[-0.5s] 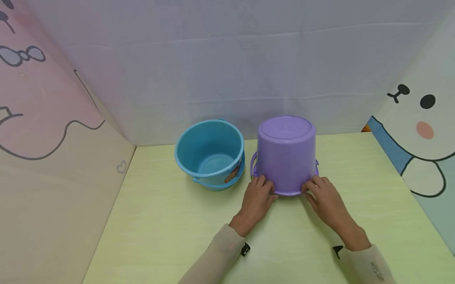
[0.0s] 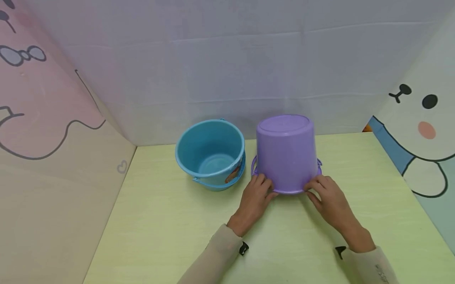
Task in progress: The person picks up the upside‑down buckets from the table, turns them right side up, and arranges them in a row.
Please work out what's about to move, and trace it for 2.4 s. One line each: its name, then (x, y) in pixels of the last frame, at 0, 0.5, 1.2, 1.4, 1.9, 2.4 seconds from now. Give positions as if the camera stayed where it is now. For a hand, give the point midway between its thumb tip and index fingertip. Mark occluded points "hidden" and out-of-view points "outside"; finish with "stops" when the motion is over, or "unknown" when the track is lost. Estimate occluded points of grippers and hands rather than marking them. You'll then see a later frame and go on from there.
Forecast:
right hand: (305, 193) (310, 190) (311, 188) (311, 187) (314, 183) (318, 180)

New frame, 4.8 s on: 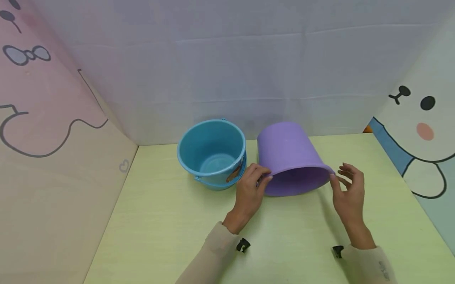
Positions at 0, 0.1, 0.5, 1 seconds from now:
right hand: (337, 170) (336, 171) (326, 178) (328, 178)

